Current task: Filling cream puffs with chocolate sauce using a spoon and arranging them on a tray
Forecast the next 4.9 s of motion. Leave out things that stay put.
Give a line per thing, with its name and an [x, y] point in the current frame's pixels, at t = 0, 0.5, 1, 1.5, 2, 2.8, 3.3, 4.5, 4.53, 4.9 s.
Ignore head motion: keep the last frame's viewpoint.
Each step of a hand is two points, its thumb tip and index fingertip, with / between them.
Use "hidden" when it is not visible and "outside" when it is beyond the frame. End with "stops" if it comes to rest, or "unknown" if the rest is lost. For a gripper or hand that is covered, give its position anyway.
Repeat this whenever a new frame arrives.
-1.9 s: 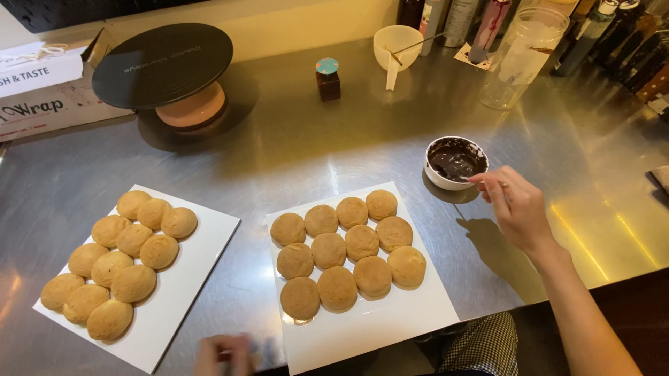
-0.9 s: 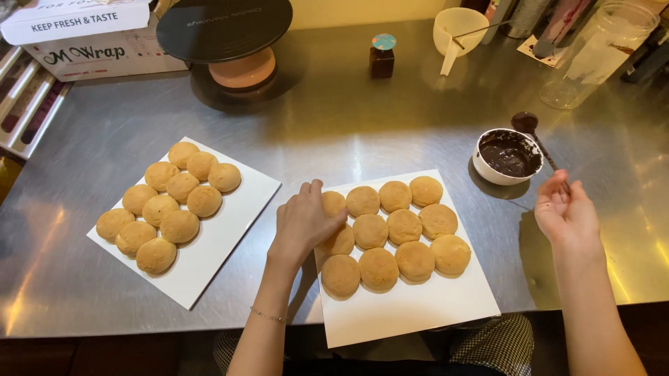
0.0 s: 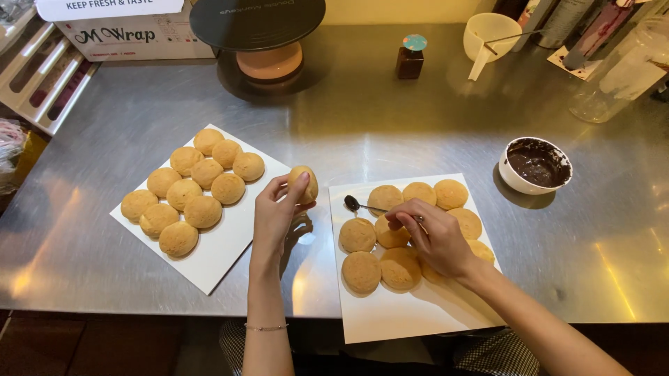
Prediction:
long metal spoon: [385, 210] [386, 207] [409, 188] [440, 172] [574, 163] [591, 183] [567, 177] [390, 258] [390, 258] [394, 253]
golden cream puff: [302, 185] [316, 184] [321, 181] [352, 195] stops
golden cream puff: [358, 235] [358, 235] [358, 235] [358, 235] [358, 235] [360, 235] [359, 226] [305, 223] [305, 223] [316, 221]
left hand: [309, 173]/[303, 175] [324, 172]/[313, 174] [333, 171]/[316, 170] [374, 195]/[343, 185] [373, 185]/[353, 200] [379, 243]/[345, 228] [376, 233]/[346, 213] [292, 216]/[311, 221] [292, 216]/[311, 220] [317, 221]/[311, 209]
right hand: [401, 213]/[390, 219] [406, 208]/[392, 215] [441, 179]/[423, 190] [491, 175]/[468, 181] [644, 183]/[604, 180] [635, 185]/[601, 187] [584, 213]/[582, 197] [419, 271]/[402, 268] [419, 269]/[402, 267] [425, 265]/[407, 264]

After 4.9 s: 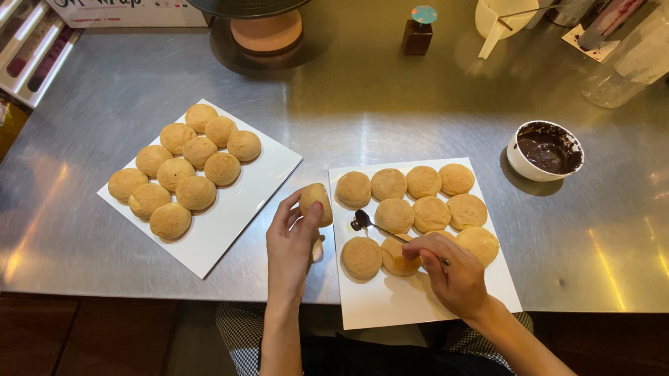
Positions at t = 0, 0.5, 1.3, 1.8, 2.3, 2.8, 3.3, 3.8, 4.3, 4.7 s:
long metal spoon: [398, 239] [425, 221] [515, 191] [585, 179] [570, 176] [589, 178] [589, 178] [589, 178] [583, 180] [577, 175]
white square tray: [416, 239] [416, 239] [416, 239] [416, 239] [408, 232] [411, 219] stops
golden cream puff: [316, 205] [319, 204] [357, 218] [359, 220] [357, 200] stops
golden cream puff: [361, 258] [361, 258] [361, 258] [361, 258] [361, 258] [361, 258] [361, 258] [361, 258] [361, 258] [369, 231]
left hand: [317, 205]/[310, 192] [331, 209]/[304, 189] [374, 222]/[339, 195] [376, 225]/[333, 194] [452, 302]/[435, 303] [348, 223]/[333, 210] [344, 205]/[330, 196] [338, 204]/[323, 195] [371, 255]/[338, 211] [374, 247]/[340, 213]
right hand: [430, 253]/[410, 250] [471, 219]/[447, 222] [585, 201]/[544, 201] [664, 204]/[614, 194] [587, 181]/[567, 177] [581, 202]/[562, 223] [370, 210]/[395, 178] [374, 211]/[390, 180] [595, 183]/[606, 185] [588, 168]/[569, 173]

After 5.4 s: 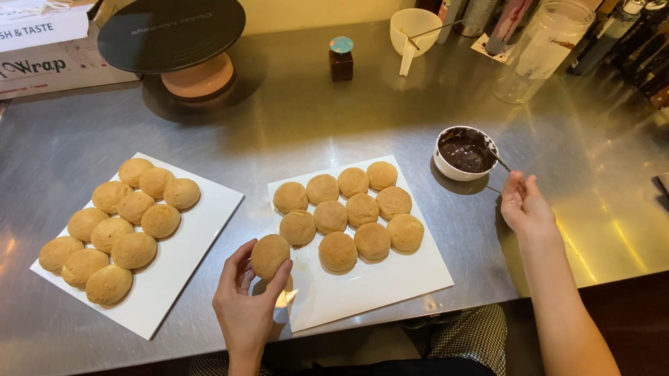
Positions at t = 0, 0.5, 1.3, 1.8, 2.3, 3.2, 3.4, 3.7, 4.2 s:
long metal spoon: [501, 162] [411, 229] [336, 284] [350, 273] [377, 235] [527, 166] [493, 168] [509, 164] [519, 150]
golden cream puff: [271, 256] [236, 270] [242, 276] [248, 276] [272, 273] [304, 261] stops
golden cream puff: [338, 252] [338, 252] [338, 252] [338, 252] [338, 252] [338, 252] [338, 252] [343, 251] [301, 229]
left hand: [287, 265]/[258, 243] [270, 274]/[238, 253] [278, 282]/[243, 259] [279, 284]/[244, 259] [298, 285]/[264, 254] [323, 276]/[287, 247] [348, 271]/[311, 234] [360, 261]/[330, 238] [311, 236]/[300, 216]
right hand: [533, 176]/[522, 175] [466, 218]/[438, 231] [356, 296]/[344, 289] [373, 280]/[360, 277] [423, 225]/[398, 234] [562, 173]/[533, 172] [502, 166]/[492, 172] [531, 156]/[509, 166] [537, 170]/[537, 167]

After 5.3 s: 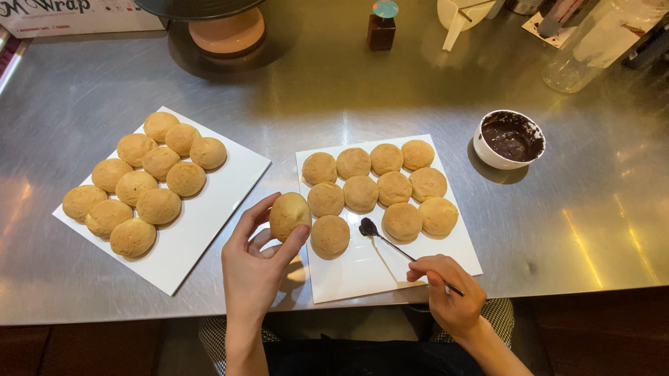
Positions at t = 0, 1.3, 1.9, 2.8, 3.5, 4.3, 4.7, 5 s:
long metal spoon: [410, 258] [489, 214] [578, 176] [527, 163] [527, 163] [527, 163] [548, 157] [540, 153]
golden cream puff: [290, 216] [369, 229] hidden hidden [364, 228] stops
golden cream puff: [401, 221] [401, 221] [401, 221] [402, 216] [317, 270] [310, 271] [348, 243] [344, 234]
left hand: [304, 230]/[280, 197] [380, 247]/[365, 214] [429, 240]/[391, 216] [421, 233]/[384, 190] [331, 277]/[317, 254] [323, 277]/[307, 252] [367, 259]/[345, 222] [363, 244]/[337, 210]
right hand: [431, 274]/[414, 265] [550, 222]/[515, 223] [622, 187]/[586, 182] [429, 235]/[458, 191] [355, 249]/[380, 212] [405, 248]/[417, 220] [562, 152]/[546, 153] [545, 154]/[534, 152]

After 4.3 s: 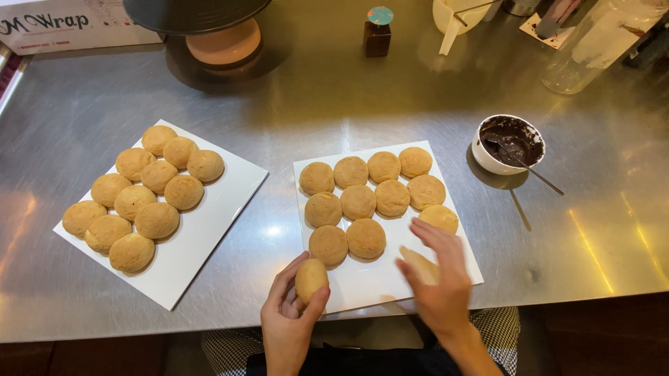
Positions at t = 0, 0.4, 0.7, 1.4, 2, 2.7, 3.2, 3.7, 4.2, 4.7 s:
long metal spoon: [529, 169] [551, 162] [543, 158] [544, 169] [541, 158] [461, 270] [451, 269] [461, 264] [480, 220] [503, 214]
golden cream puff: [311, 282] [354, 257] [353, 248] [349, 251] [349, 245] [346, 234] [357, 237] [377, 236] [404, 242] [426, 239]
left hand: [325, 289]/[308, 263] [368, 271]/[345, 234] [364, 256]/[337, 222] [359, 260]/[337, 226] [356, 259]/[331, 216] [356, 249]/[320, 212] [365, 251]/[328, 213] [381, 249]/[347, 210] [399, 253]/[359, 213] [421, 246]/[394, 213]
right hand: [406, 259]/[418, 230] [566, 156]/[549, 158] [548, 159]/[537, 157] [556, 167]/[539, 166] [580, 172]/[565, 173] [492, 289]/[467, 278] [476, 289]/[457, 277] [487, 285]/[467, 272] [534, 225]/[504, 226] [556, 229]/[530, 227]

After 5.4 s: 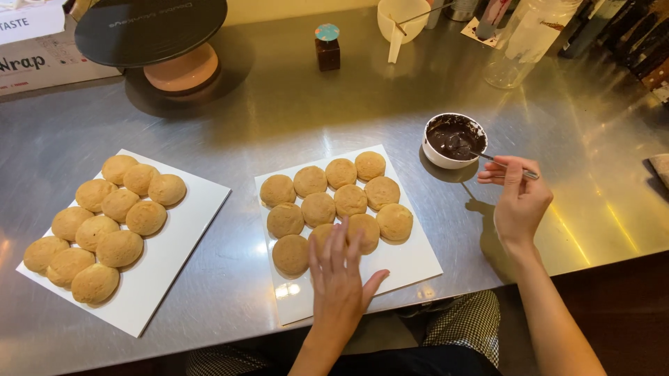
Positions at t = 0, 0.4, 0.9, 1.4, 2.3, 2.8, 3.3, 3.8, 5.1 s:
long metal spoon: [498, 162] [482, 163] [506, 151] [486, 147] [425, 260] [451, 241] [456, 206] [493, 198] [493, 147]
pale golden cream puff: [394, 222] [394, 222] [385, 227] [399, 227] [313, 215] [351, 221] [389, 232] stops
golden cream puff: [382, 193] [382, 193] [382, 193] [382, 193] [382, 193] [382, 193] [382, 193] [382, 193] [348, 159]
left hand: [390, 269]/[358, 230] [360, 282]/[330, 230] [402, 238]/[370, 207] [404, 239]/[387, 206] [337, 230]/[305, 201] [372, 235]/[338, 205] [398, 241]/[373, 218] [406, 251]/[370, 219] [373, 162]/[344, 147]
right hand: [518, 160]/[499, 162] [492, 167]/[479, 165] [539, 147]/[513, 153] [513, 171]/[505, 163] [453, 280]/[433, 271] [499, 247]/[471, 249] [501, 220]/[482, 220] [548, 212]/[517, 208] [525, 169]/[515, 165]

